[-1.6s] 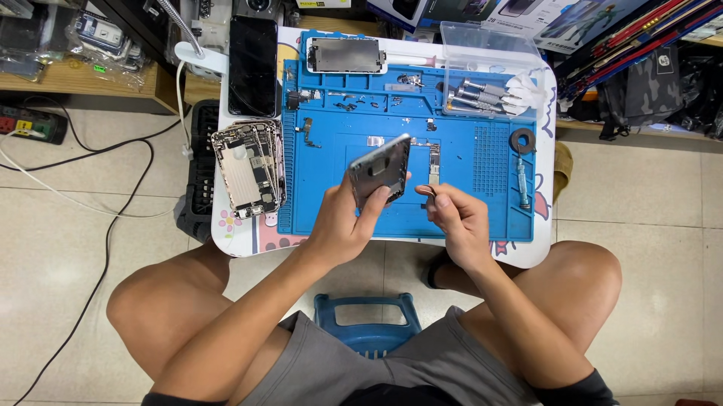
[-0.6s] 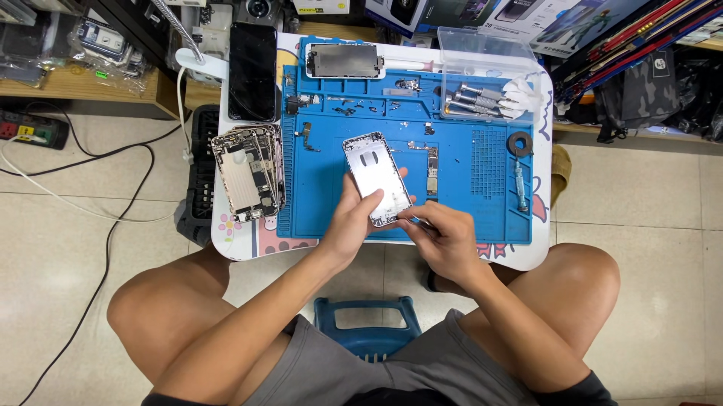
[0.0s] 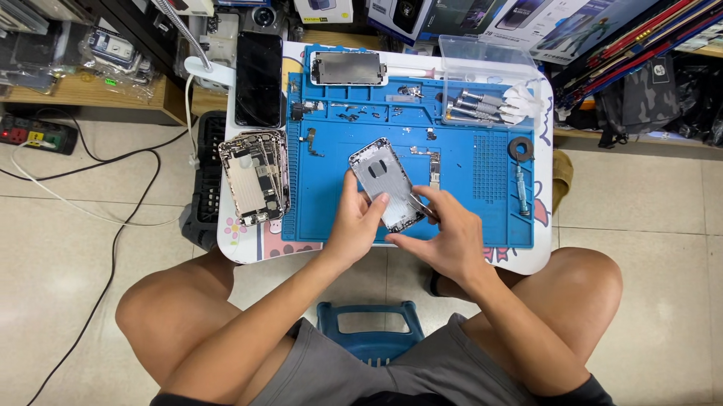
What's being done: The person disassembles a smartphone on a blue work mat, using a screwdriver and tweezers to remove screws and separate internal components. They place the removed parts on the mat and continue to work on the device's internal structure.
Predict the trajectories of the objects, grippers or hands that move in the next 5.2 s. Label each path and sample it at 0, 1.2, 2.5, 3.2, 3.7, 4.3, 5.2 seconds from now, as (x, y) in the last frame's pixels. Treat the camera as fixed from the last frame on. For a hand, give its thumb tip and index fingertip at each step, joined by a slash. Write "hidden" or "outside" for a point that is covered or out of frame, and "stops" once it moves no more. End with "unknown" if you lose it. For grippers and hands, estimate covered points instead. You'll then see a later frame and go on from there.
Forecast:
empty silver phone back housing: (387, 185) (332, 164) (320, 200) (327, 164) (315, 190) (322, 189) (328, 195)
thin metal tweezers: (423, 206) (467, 200) (456, 208) (463, 208) (463, 208) (462, 210) (478, 203)
left hand: (387, 193)/(368, 156) (312, 168)/(328, 135) (310, 181)/(318, 173) (307, 144)/(315, 131) (292, 171)/(304, 144) (298, 180)/(311, 138) (323, 184)/(312, 151)
right hand: (388, 232)/(414, 186) (441, 199)/(446, 183) (433, 205)/(433, 194) (439, 207)/(440, 196) (440, 208)/(439, 197) (438, 209)/(439, 199) (454, 199)/(455, 191)

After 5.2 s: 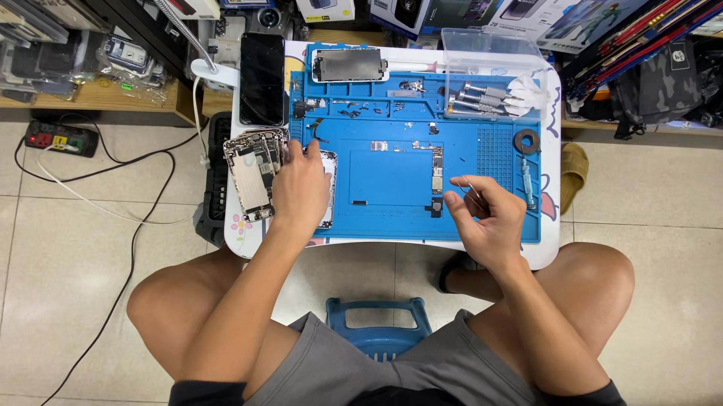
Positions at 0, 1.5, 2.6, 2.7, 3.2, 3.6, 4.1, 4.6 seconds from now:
empty silver phone back housing: (329, 189) (331, 164) (310, 188) stops
thin metal tweezers: (476, 195) (478, 196) (477, 194) (476, 195) (482, 190) (501, 164) (512, 147) (516, 126)
stack of opened phone bodies: (254, 173) (254, 173) (266, 161) (267, 161) (257, 159) (258, 156) (242, 165) (242, 165)
left hand: (324, 179)/(312, 147) (338, 174)/(316, 149) (280, 166)/(248, 119) (285, 169)/(249, 119) (277, 166)/(235, 112) (286, 159)/(229, 104) (313, 156)/(289, 121) (334, 181)/(324, 151)
right hand: (451, 191)/(452, 183) (452, 191)/(453, 184) (449, 188)/(452, 181) (450, 188)/(451, 182) (456, 185)/(457, 180) (480, 164)/(487, 157) (504, 154)/(507, 136) (522, 139)/(521, 119)

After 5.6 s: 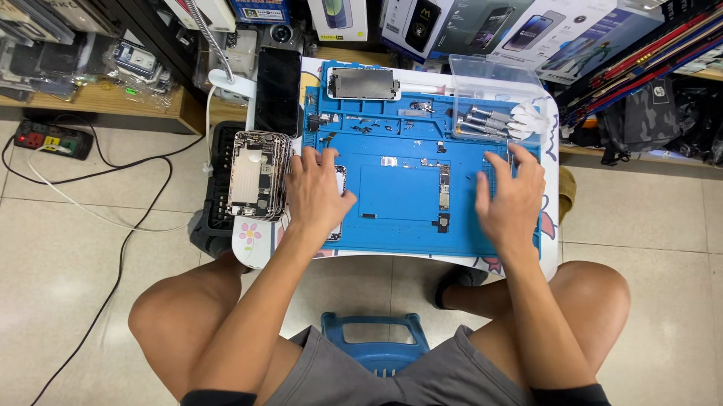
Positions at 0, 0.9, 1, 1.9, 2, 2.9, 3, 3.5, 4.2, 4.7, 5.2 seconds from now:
white-edged phone display assembly: (364, 83) (361, 85) (362, 85) (386, 164) (397, 170) (409, 176) (410, 177) (422, 181) stops
teal precision screwdriver: (531, 199) (531, 199) (531, 199) (531, 199) (531, 199) (531, 199) (537, 207) (548, 193) (523, 179) (516, 168) (462, 166)
left hand: (344, 195)/(333, 159) (350, 163)/(334, 128) (348, 155)/(335, 122) (385, 173)/(373, 126) (396, 185)/(393, 152) (415, 186)/(411, 172) (419, 186)/(414, 173) (421, 182)/(423, 180) (426, 186)/(420, 178) stops
right hand: (489, 170)/(494, 153) (370, 99)/(371, 74) (371, 100)/(371, 71) (403, 165)/(399, 165) (409, 170)/(405, 173) (533, 193)/(544, 194) (530, 199)/(541, 200) (543, 198)/(552, 200) (512, 169)/(515, 177) (489, 167)/(493, 174) (452, 164)/(441, 152)

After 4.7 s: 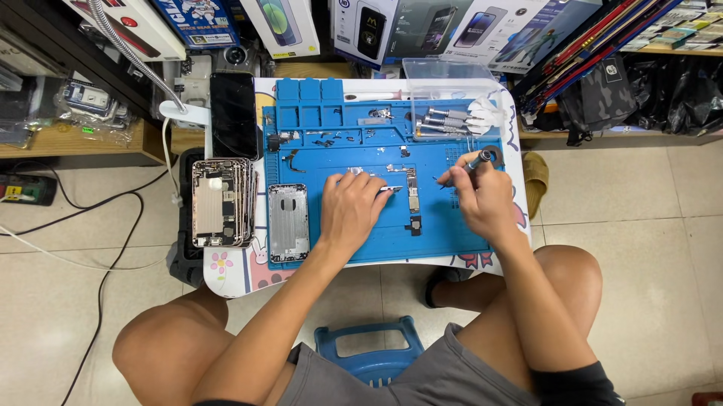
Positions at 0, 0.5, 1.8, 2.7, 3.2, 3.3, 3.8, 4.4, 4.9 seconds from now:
teal precision screwdriver: (471, 166) (416, 172) (408, 176) (406, 175) (398, 182) (397, 183) (409, 177) stops
right hand: (447, 167)/(453, 173) (408, 170)/(396, 159) (396, 173)/(405, 169) (394, 174)/(396, 167) (400, 167)/(408, 166) (394, 168)/(406, 169) (406, 167)/(403, 158) (395, 169)/(392, 165) (399, 171)/(394, 161)

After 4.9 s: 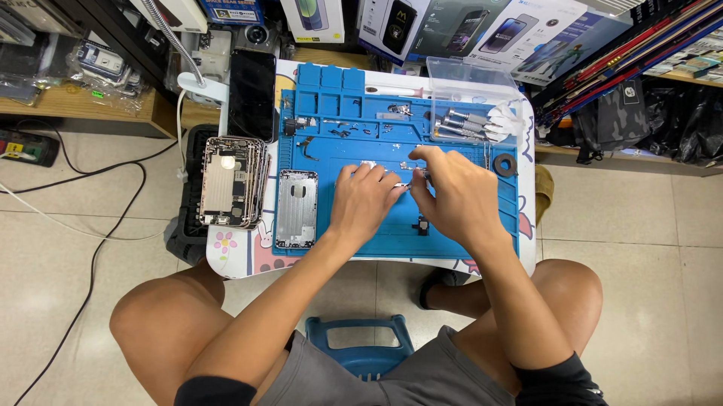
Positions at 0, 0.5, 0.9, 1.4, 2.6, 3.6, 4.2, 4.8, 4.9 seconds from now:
white-edged phone display assembly: (400, 185) (400, 184) (400, 186) (399, 187) (400, 185) (400, 185) (400, 184) (382, 184) (382, 184)
teal precision screwdriver: (426, 177) (431, 177) (431, 176) (431, 177) (431, 206) (433, 206) (448, 201) (454, 198) (457, 194)
left hand: (401, 188)/(395, 185) (402, 187)/(396, 183) (403, 186)/(396, 184) (391, 191)/(395, 185) (393, 202)/(397, 180) (392, 210)/(396, 180) (379, 194)/(397, 175) (367, 190)/(372, 178) (366, 188)/(373, 181)
right hand: (418, 168)/(414, 158) (416, 176)/(417, 160) (418, 177)/(421, 159) (423, 181)/(421, 163) (421, 211)/(424, 200) (424, 212)/(426, 200) (437, 203)/(442, 190) (438, 197)/(448, 189) (442, 193)/(454, 185)

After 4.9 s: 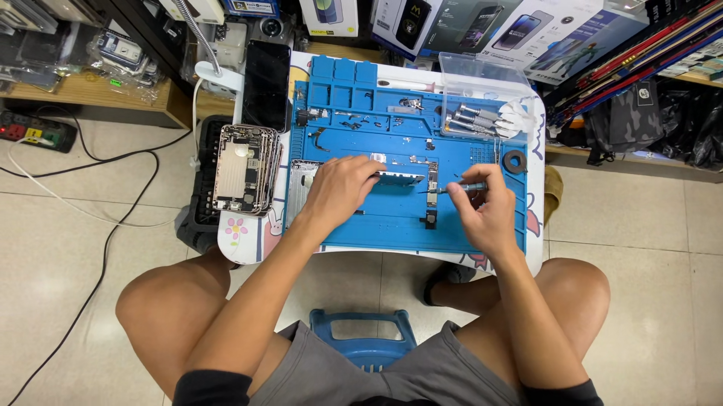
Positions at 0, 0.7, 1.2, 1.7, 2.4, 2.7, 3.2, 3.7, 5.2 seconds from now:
teal precision screwdriver: (465, 187) (446, 159) (435, 165) (430, 168) (427, 164) (424, 169) (425, 171) (422, 171) (426, 166)
left hand: (375, 179)/(382, 172) (390, 181)/(388, 175) (399, 182)/(385, 175) (400, 181)/(384, 177) (400, 182)/(383, 177) (399, 181)/(384, 177) (398, 181)/(383, 178) (397, 181)/(383, 177) (383, 187)/(380, 180)
right hand: (451, 186)/(462, 179) (446, 155)/(443, 156) (435, 158)/(434, 162) (425, 162)/(427, 165) (413, 160)/(415, 157) (412, 163)/(412, 152) (422, 162)/(416, 150) (426, 168)/(417, 151) (419, 167)/(419, 151)

